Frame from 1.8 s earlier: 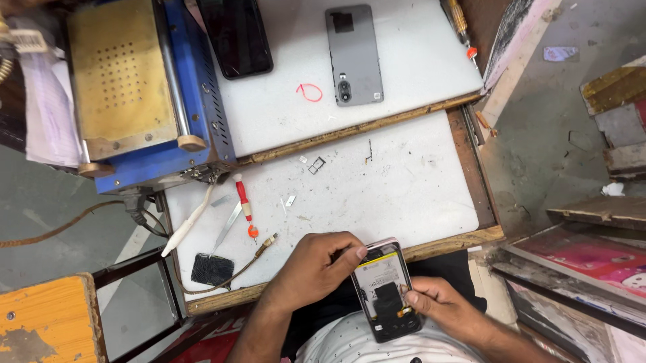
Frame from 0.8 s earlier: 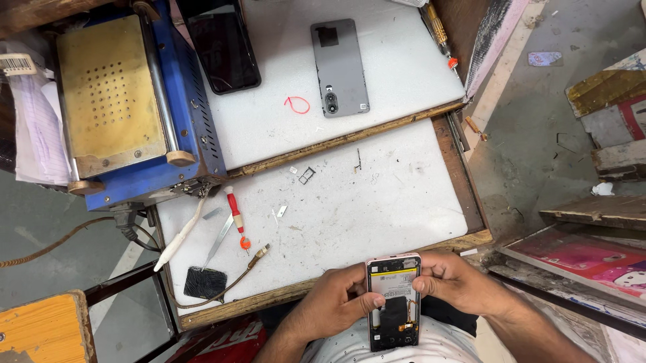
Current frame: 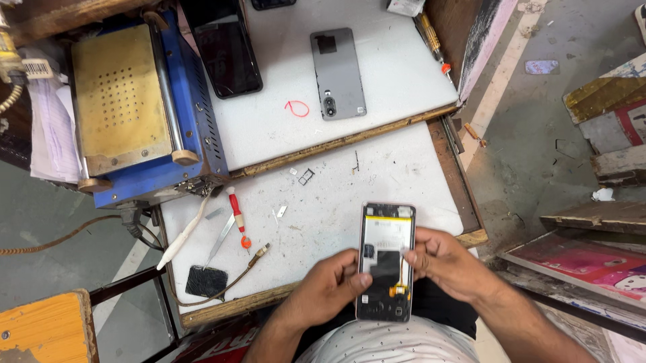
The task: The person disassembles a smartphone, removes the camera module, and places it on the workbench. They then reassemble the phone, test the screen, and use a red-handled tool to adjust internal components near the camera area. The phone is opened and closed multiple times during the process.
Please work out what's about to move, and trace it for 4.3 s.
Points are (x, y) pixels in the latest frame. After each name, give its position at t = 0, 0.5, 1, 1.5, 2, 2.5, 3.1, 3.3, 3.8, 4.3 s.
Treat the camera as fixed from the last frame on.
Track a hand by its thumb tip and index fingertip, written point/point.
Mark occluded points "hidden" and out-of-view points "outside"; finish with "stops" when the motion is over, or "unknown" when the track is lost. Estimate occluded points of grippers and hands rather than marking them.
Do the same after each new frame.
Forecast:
pink-edged smartphone with open back: (386, 262) (388, 239) (360, 222) (372, 216) (376, 209) (333, 212) (343, 211) (351, 208) (395, 189) (396, 187)
left hand: (370, 279)/(376, 273) (350, 240)/(357, 223) (356, 227)/(359, 215) (362, 219)/(358, 199) (364, 216)/(356, 190) (301, 206)/(304, 193) (326, 214)/(328, 202) (336, 209)/(337, 198) (383, 201)/(374, 182) (383, 213)/(367, 187)
right hand: (406, 255)/(390, 252) (406, 229)/(384, 223) (414, 231)/(413, 203) (379, 225)/(370, 205) (386, 215)/(382, 193) (354, 229)/(353, 200) (361, 220)/(365, 197) (368, 216)/(368, 198) (402, 194)/(392, 184) (411, 194)/(401, 179)

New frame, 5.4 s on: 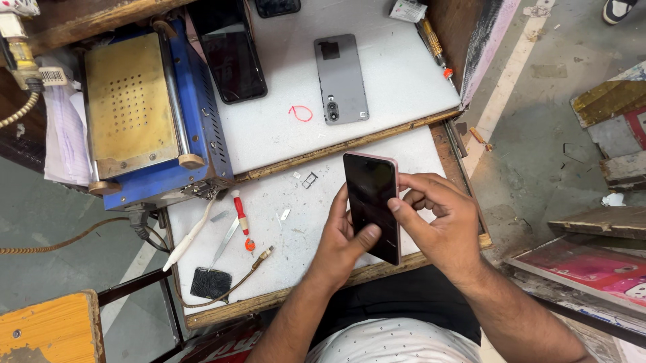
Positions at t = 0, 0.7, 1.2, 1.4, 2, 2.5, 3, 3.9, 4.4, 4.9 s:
pink-edged smartphone with open back: (372, 207) (376, 214) (382, 215) (386, 212) (388, 216) (392, 216) (363, 208) (371, 210) stops
left hand: (378, 225)/(358, 179) (394, 238)/(344, 187) (384, 231)/(351, 198) (377, 226)/(358, 197) (367, 222)/(383, 197) (391, 227)/(386, 209) (360, 212)/(356, 193) (391, 237)/(350, 172) stops
right hand: (395, 203)/(396, 177) (404, 211)/(411, 187) (400, 221)/(407, 198) (400, 221)/(408, 190) (403, 220)/(399, 203) (407, 217)/(402, 202) (414, 194)/(409, 169) (398, 212)/(391, 201) stops

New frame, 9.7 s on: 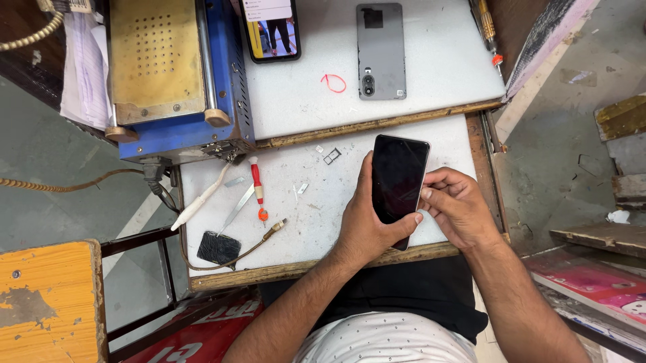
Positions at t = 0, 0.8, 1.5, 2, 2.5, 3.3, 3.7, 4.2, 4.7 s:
pink-edged smartphone with open back: (399, 190) (399, 187) (386, 207) (381, 221) (383, 225) stops
red-handled precision screwdriver: (257, 187) (257, 187) (257, 187) (282, 182) (355, 169) (329, 148) (338, 156) (374, 178) (376, 178)
left hand: (419, 218)/(372, 152) (380, 207)/(392, 189) (298, 191)/(286, 173) (278, 196)/(271, 171) (354, 186)/(337, 150) (329, 158)/(310, 133) (337, 169)/(313, 139) (375, 192)/(353, 154) (375, 190)/(355, 154)
right hand: (426, 189)/(422, 182) (443, 177)/(440, 156) (442, 198)/(433, 185) (399, 232)/(401, 208) (403, 232)/(404, 214) (403, 236)/(404, 218) stops

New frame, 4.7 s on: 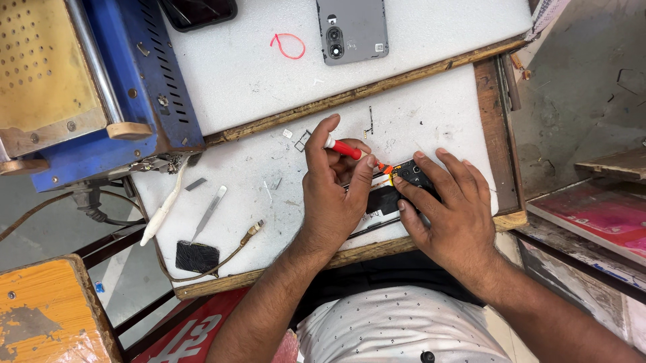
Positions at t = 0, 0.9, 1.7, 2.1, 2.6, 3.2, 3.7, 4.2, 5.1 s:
pink-edged smartphone with open back: (382, 201) (382, 199) (381, 197) (381, 197) (382, 198) (380, 200) (383, 201) (380, 192) (378, 187)
red-handled precision screwdriver: (361, 155) (375, 166) (381, 161) (383, 163) (387, 166) hidden hidden hidden hidden
left hand: (367, 159)/(338, 118) (387, 168)/(369, 133) (394, 165)/(383, 133) (394, 167)/(386, 135) (398, 171)/(392, 141) (411, 182)/(436, 164) (411, 180)/(436, 154) (416, 180)/(444, 154) (424, 172)/(450, 149)

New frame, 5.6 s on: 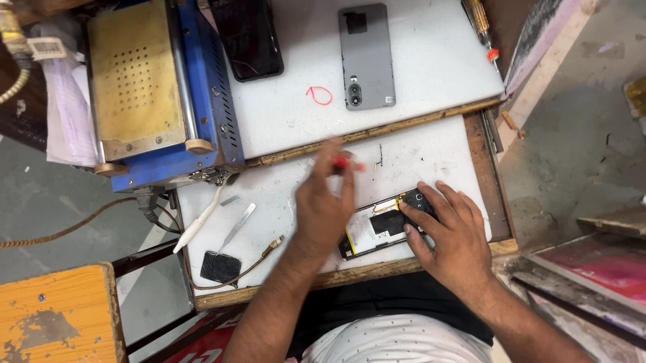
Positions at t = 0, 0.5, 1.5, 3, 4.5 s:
red-handled precision screwdriver: (347, 163) (318, 157) (403, 205) (392, 193) (394, 188)
left hand: (354, 162)/(335, 135) (323, 158)/(299, 130) (414, 213)/(389, 173) (402, 195)/(384, 167) (400, 191)/(387, 162)
right hand: (408, 230)/(406, 208) (422, 226)/(419, 208) (420, 228)/(426, 221) (412, 230)/(423, 205) (408, 232)/(414, 213)

